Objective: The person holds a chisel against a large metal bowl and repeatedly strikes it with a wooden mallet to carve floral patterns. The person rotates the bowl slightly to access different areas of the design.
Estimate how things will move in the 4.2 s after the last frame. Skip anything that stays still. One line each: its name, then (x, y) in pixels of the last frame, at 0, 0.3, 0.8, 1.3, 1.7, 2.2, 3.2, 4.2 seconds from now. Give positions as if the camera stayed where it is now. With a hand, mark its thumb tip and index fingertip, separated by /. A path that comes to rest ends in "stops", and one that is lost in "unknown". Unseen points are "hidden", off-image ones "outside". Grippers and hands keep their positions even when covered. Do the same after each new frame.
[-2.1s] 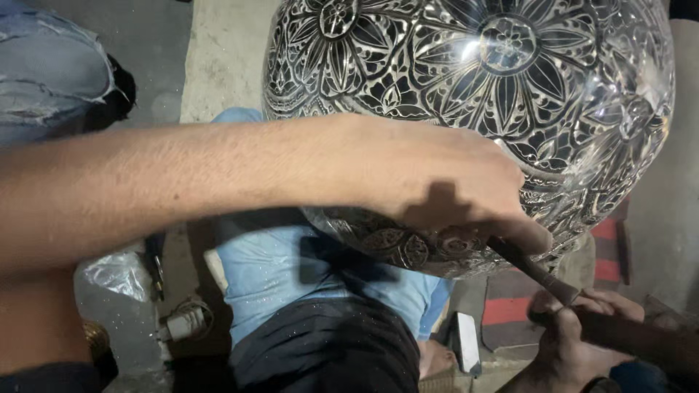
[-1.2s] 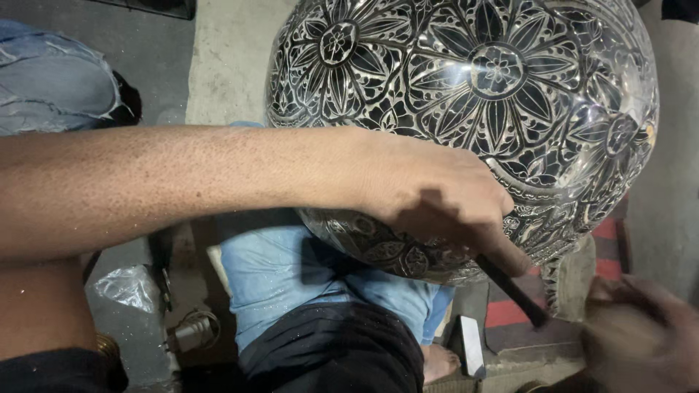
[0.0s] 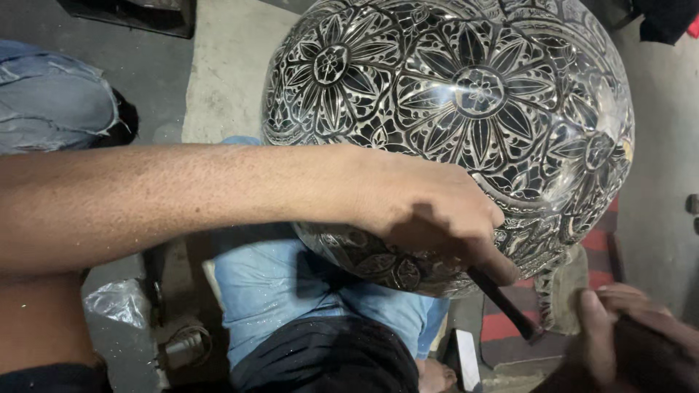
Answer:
dark metal chisel: (496, 298) (498, 294) (492, 293) (493, 286) (470, 286) (469, 284) (476, 276) (472, 271)
wooden stick mallet: (655, 351) (627, 343) (651, 357) (643, 332) (542, 336) (642, 358) (637, 340) (632, 340)
left hand: (494, 276)/(531, 293) (487, 269)/(531, 291) (481, 267)/(513, 285) (487, 266)/(511, 281) (445, 247)/(491, 269) (445, 248)/(480, 268) (455, 240)/(495, 260) (449, 238)/(483, 252)
right hand: (580, 297)/(603, 300) (586, 301)/(609, 304) (593, 304)/(600, 307) (574, 325)/(602, 303) (548, 300)/(595, 279) (563, 308)/(587, 305) (564, 286)/(605, 281) (565, 297)/(590, 286)

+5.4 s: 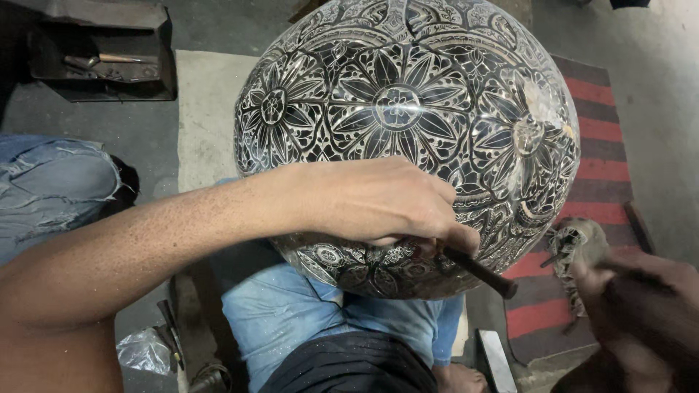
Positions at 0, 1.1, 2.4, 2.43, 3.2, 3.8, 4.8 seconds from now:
dark metal chisel: (472, 267) (463, 266) (471, 259) (471, 258) (461, 253) (450, 253) (459, 247)
wooden stick mallet: (653, 319) (556, 293) (681, 300) (686, 303) (635, 294) (665, 285) (569, 260)
left hand: (440, 239)/(484, 250) (405, 235)/(464, 245) (404, 232)/(463, 236) (406, 232)/(462, 236) (395, 231)/(461, 232) (388, 232)/(454, 233) (388, 228)/(456, 228)
right hand: (581, 276)/(592, 260) (575, 271)/(604, 261) (602, 265)/(637, 253) (600, 263)/(633, 253) (575, 259)/(608, 231) (567, 242)/(611, 229) (569, 232)/(586, 223)

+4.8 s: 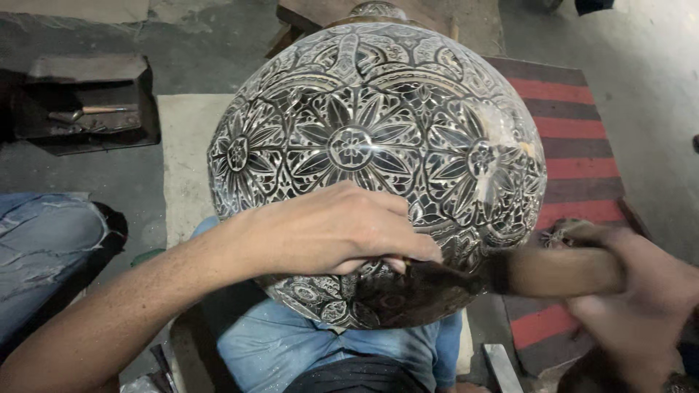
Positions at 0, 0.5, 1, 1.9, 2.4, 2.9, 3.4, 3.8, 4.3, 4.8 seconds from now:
large engraved metal bowl: (377, 171) (377, 171) (377, 171) (377, 171) (377, 171) (377, 171) (377, 171) (367, 165) (360, 163) (383, 162)
dark metal chisel: (442, 274) (445, 274) (450, 276) (437, 264) (425, 255) (413, 248) (380, 216) (143, 244) (297, 208) (348, 209)
wooden stick mallet: (559, 272) (641, 298) (646, 300) (557, 258) (627, 264) (525, 244) (501, 200) (504, 270) (505, 241) (424, 175)
left hand: (372, 259)/(437, 256) (394, 257)/(444, 253) (382, 258)/(444, 255) (379, 242)/(437, 240) (371, 243)/(421, 236) (355, 237)/(414, 228) (333, 221)/(360, 205) (187, 249)/(171, 237) (316, 228)/(314, 201) (343, 226)/(349, 194)
right hand: (556, 244)/(572, 234) (553, 282)/(576, 262) (552, 259)/(582, 242) (565, 251)/(585, 222) (540, 226)/(560, 208) (540, 220)/(563, 200) (539, 204)/(556, 198) (450, 267)/(458, 265) (460, 255)/(468, 253) (466, 232)/(483, 177)

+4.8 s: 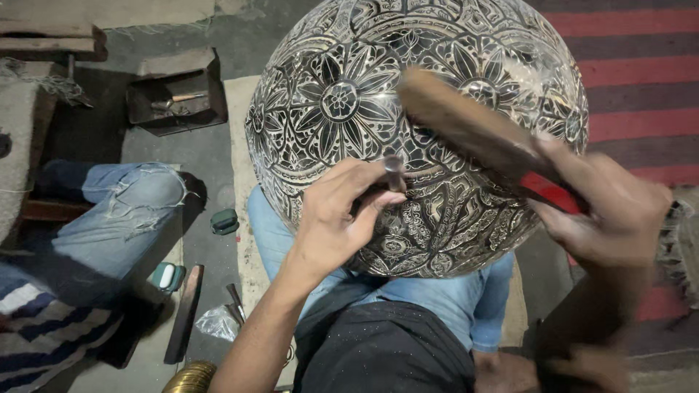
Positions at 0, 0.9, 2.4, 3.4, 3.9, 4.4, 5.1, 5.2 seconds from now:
dark metal chisel: (394, 178) (395, 185) hidden (349, 243) (348, 244) (357, 232) (375, 211) (376, 211)
wooden stick mallet: (486, 140) (377, 147) (352, 182) (304, 208) (338, 210) (262, 230) (276, 92) (431, 55)
left hand: (391, 195)/(394, 163) (378, 199)/(395, 181) (368, 220)/(370, 204) (371, 218)/(370, 209) (371, 237)/(371, 219) (371, 237)/(370, 222) (377, 219)/(380, 208) (377, 216)/(380, 204)
right hand: (536, 202)/(556, 138) (535, 149)/(528, 72) (491, 181)/(456, 164) (410, 235)/(352, 194) (392, 220)/(376, 170) (433, 208)/(421, 160) (531, 149)/(576, 73) (481, 161)/(484, 86)

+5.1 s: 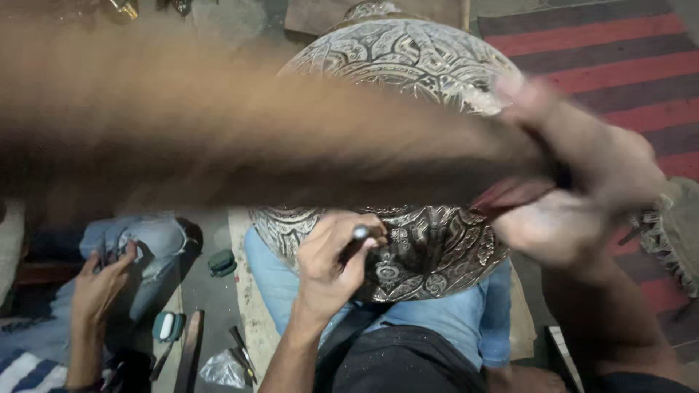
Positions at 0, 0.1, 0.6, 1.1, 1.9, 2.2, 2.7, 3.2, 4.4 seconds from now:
dark metal chisel: (365, 234) (366, 234) (353, 250) (342, 264) hidden hidden hidden hidden (313, 257)
wooden stick mallet: (262, 136) (395, 92) (284, 253) (338, 231) (249, 248) (305, 234) (181, 262) (272, 202) (236, 201)
left hand: (368, 241)/(369, 230) (367, 238)/(369, 226) (360, 254)/(347, 236) (361, 259)/(361, 238) (351, 256)/(350, 239) (349, 258)/(348, 230) (344, 250)/(345, 223) (332, 235)/(332, 213) (340, 227)/(332, 209)
right hand: (493, 164)/(516, 99) (452, 178)/(443, 115) (415, 224)/(376, 194) (425, 227)/(460, 190) (422, 246)/(393, 214) (402, 201)/(426, 180) (410, 198)/(379, 150) (416, 174)/(402, 143) (399, 196)/(335, 159)

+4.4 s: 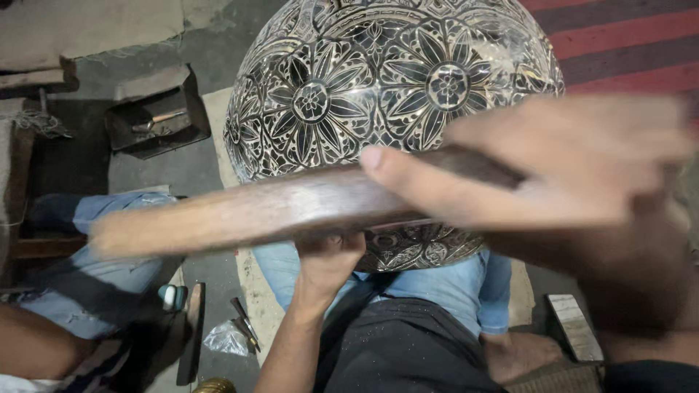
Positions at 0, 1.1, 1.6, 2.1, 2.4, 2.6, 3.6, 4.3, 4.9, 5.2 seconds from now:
dark metal chisel: (335, 240) hidden hidden hidden hidden hidden hidden (350, 218) hidden hidden
wooden stick mallet: (295, 205) (206, 245) (219, 262) (231, 254) (215, 255) (249, 242) (260, 261) (587, 139) (249, 214) (305, 197)
left hand: (359, 213)/(353, 197) (362, 213)/(365, 200) (364, 234)/(362, 224) (356, 224)/(350, 209) (360, 234)/(356, 219) (361, 233)/(354, 218) (371, 240)/(351, 206) (355, 216)/(358, 197) (348, 217)/(340, 191) (350, 217)/(345, 198)
right hand: (425, 199)/(375, 171) (372, 144)/(277, 128) (458, 158)/(388, 160) (385, 212)/(326, 114) (393, 179)/(323, 124) (398, 189)/(334, 113) (370, 148)/(309, 113) (526, 196)/(568, 185) (446, 210)/(434, 176) (416, 199)/(440, 168)

